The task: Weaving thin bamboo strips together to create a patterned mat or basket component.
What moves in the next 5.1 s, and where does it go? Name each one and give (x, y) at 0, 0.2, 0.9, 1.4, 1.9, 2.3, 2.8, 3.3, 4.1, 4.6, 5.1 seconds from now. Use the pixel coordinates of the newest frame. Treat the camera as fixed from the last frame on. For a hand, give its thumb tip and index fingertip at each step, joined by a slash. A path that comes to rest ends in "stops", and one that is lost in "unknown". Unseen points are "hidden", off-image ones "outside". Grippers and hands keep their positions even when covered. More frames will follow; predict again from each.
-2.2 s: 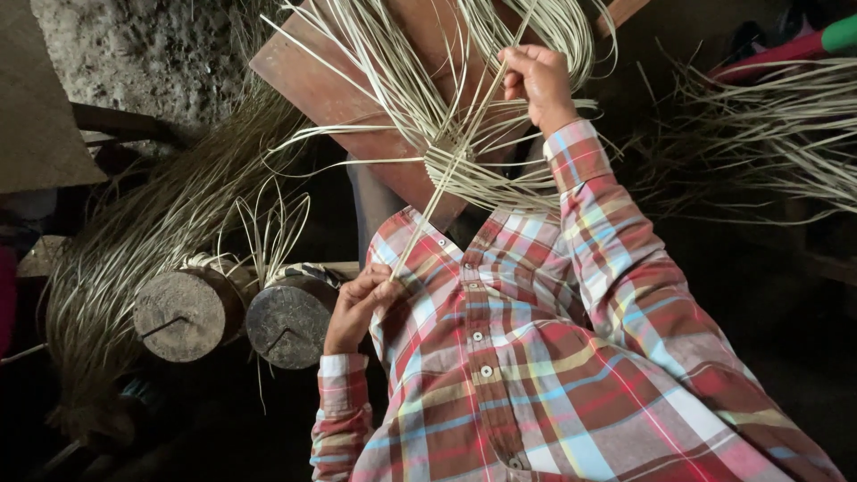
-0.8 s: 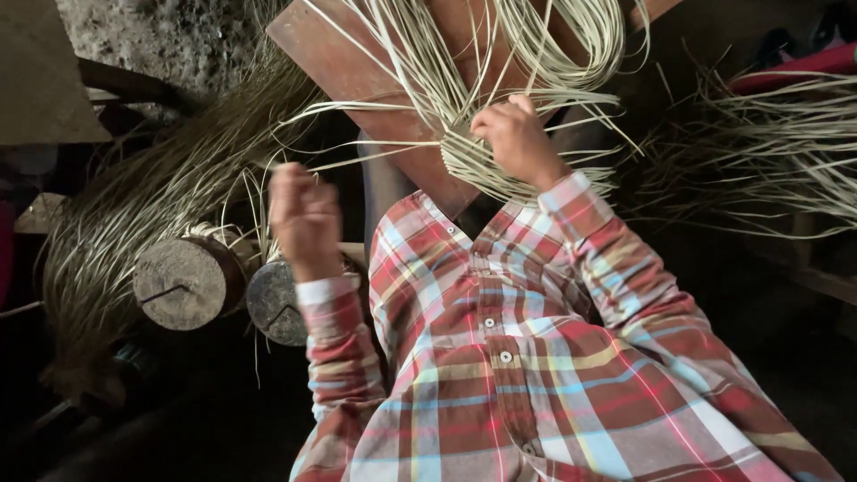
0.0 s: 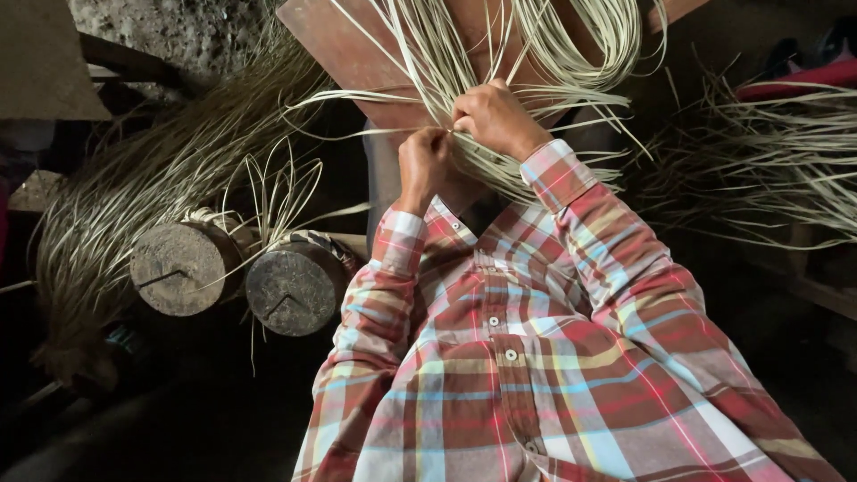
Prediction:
small round bamboo weaving with radiating strips: (465, 141) (467, 139) (466, 141) (464, 143) (470, 140) (473, 139) (467, 141) (469, 140) (474, 138) (475, 139) (482, 146)
long thin bamboo strip: (371, 205) (370, 209) (371, 210) (367, 216) (377, 204) (380, 199) (370, 198) (373, 178) (381, 168) (391, 172) (445, 162)
left hand: (447, 138)/(449, 140) (446, 140)/(451, 147) (448, 142)/(450, 137) (448, 144)/(442, 145) (451, 141)/(457, 130) (452, 133)/(459, 137) (449, 142)/(458, 143) (453, 136)/(454, 133) (452, 134)/(458, 136) (459, 132)/(460, 133) (408, 85)/(408, 92)
right hand: (452, 128)/(457, 124) (467, 114)/(464, 105) (452, 134)/(443, 133) (460, 135)/(450, 130) (458, 134)/(448, 124) (462, 137)/(457, 132) (473, 123)/(440, 108) (450, 130)/(459, 129) (634, 202)/(656, 222) (485, 179)/(483, 146) (490, 173)/(485, 159)

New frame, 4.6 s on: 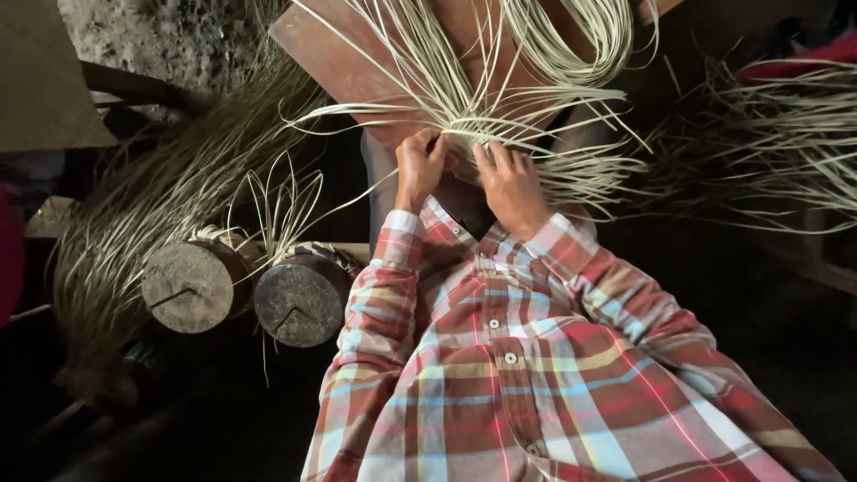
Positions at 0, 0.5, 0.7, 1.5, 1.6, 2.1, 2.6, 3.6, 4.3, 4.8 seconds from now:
long thin bamboo strip: hidden hidden hidden (532, 93) (524, 101) (530, 111) (581, 137) (506, 133) (513, 136) (519, 137)
left hand: (451, 136)/(452, 136) (396, 94)/(396, 100) (360, 75)/(363, 82) (474, 147)/(491, 118) (500, 159)/(522, 131) (524, 188)/(525, 181) (456, 236)/(456, 245) (454, 317)/(459, 317) (450, 349)/(469, 356) (417, 359)/(416, 353)
right hand: (479, 181)/(475, 149) (484, 175)/(478, 161) (476, 171)/(478, 155) (546, 127)/(551, 128) (534, 144)/(536, 143) (535, 145)/(498, 142) (613, 102)/(599, 109) (518, 82)/(506, 89) (524, 79)/(514, 84) (546, 52)/(535, 60)

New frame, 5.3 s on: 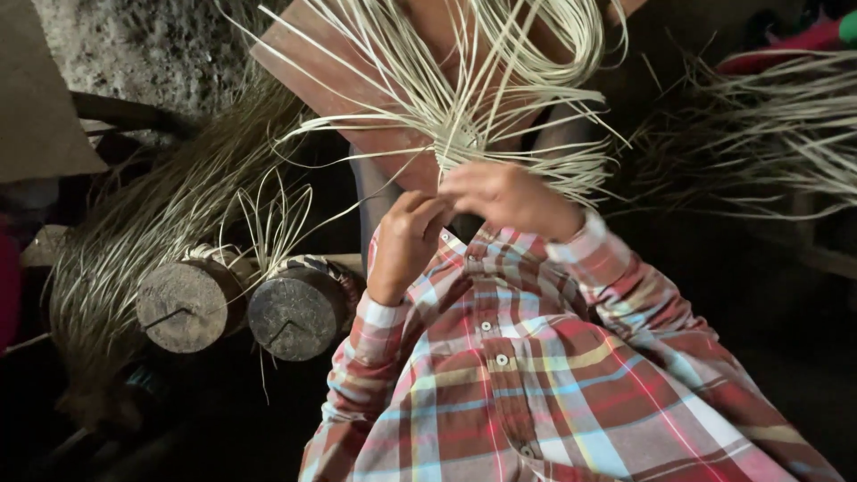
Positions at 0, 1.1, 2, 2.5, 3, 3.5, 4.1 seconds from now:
long thin bamboo strip: (449, 145) (308, 174) (341, 182) hidden hidden hidden hidden
left hand: (445, 213)/(449, 206) (329, 178)/(332, 191) (433, 146)/(431, 146) (433, 143)/(434, 142) (433, 149)/(438, 145) (431, 147)/(435, 146) (435, 142)/(438, 143)
right hand: (452, 191)/(444, 184) (458, 136)/(454, 138) (436, 138)/(437, 133) (447, 138)/(446, 141) (335, 60)/(367, 91) (424, 139)/(421, 138) (441, 154)/(440, 151)

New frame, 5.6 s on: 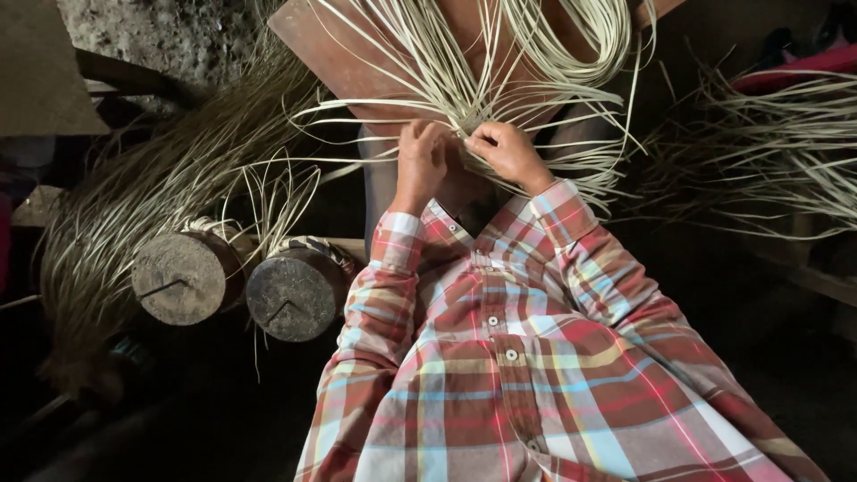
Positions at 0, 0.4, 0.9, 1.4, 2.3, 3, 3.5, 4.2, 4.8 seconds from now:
small round bamboo weaving with radiating strips: (470, 131) (468, 133) (467, 135) (470, 135) (468, 139) (476, 143) (478, 141) (474, 140) (486, 142)
left hand: (443, 141)/(447, 136) (455, 130)/(452, 133) (449, 129)/(448, 130) (453, 134)/(456, 132) (452, 123)/(453, 134) (465, 139)/(457, 140) (464, 133)/(460, 143) (457, 122)/(454, 146) (473, 136)/(471, 136)
right hand: (465, 143)/(467, 144) (469, 148)/(468, 142) (469, 163)/(468, 146) (479, 116)/(475, 116) (468, 129)/(473, 137) (482, 132)/(469, 125) (482, 115)/(480, 115) (479, 132)/(482, 139) (507, 115)/(480, 97)

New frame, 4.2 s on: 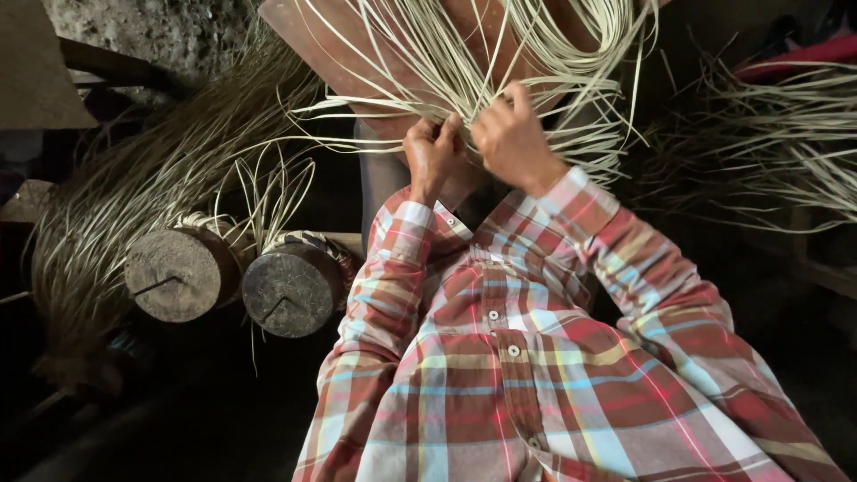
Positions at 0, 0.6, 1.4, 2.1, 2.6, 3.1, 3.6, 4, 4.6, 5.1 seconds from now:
small round bamboo weaving with radiating strips: (473, 135) (485, 137) (483, 136) (487, 136) (493, 134) (492, 135) (493, 133) (500, 137) (494, 134) (492, 135)
left hand: (456, 116)/(453, 141) (472, 131)/(470, 130) (467, 118)/(458, 139) (479, 127)/(466, 137) (479, 128)/(475, 125) (482, 117)/(483, 119) (480, 117)/(479, 118) (485, 128)/(479, 116) (485, 120)/(482, 113) (476, 110)/(478, 124)
right hand: (478, 126)/(481, 133) (507, 109)/(479, 91) (481, 110)/(479, 117) (482, 162)/(484, 164) (505, 111)/(503, 103) (500, 105)/(488, 114) (494, 152)/(497, 159) (516, 116)/(504, 96) (494, 124)/(493, 120) (498, 119)/(503, 124)

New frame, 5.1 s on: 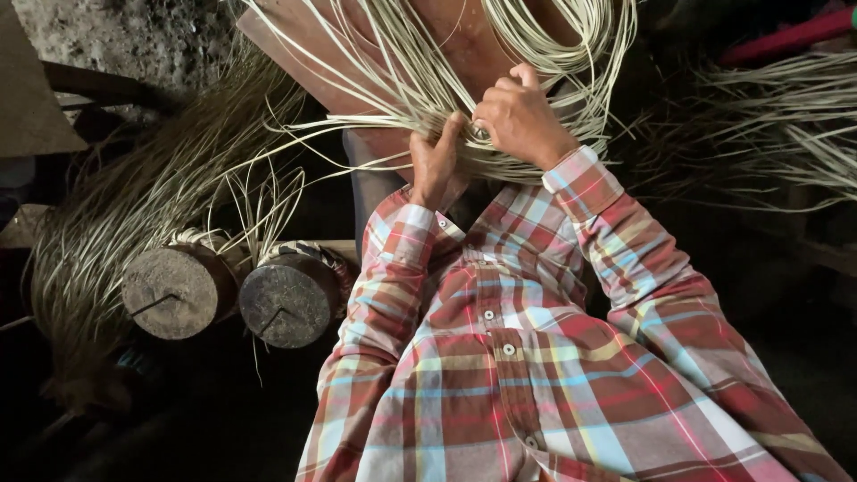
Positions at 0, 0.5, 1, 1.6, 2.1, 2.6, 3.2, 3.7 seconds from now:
small round bamboo weaving with radiating strips: (475, 137) (474, 140) (475, 139) (463, 121) (464, 133) (458, 124) (455, 122) (473, 120)
left hand: (457, 113)/(460, 126) (466, 115)/(466, 125) (479, 123)/(469, 117) (441, 91)/(418, 83) (389, 30)/(401, 59) (376, 108)/(374, 98) (406, 114)/(417, 145) (489, 38)/(483, 43)
right hand: (481, 120)/(486, 124) (481, 117)/(487, 125) (475, 160)/(477, 159) (499, 132)/(495, 92) (499, 142)/(474, 112) (489, 135)/(484, 99) (486, 137)/(486, 98) (465, 164)/(485, 97)

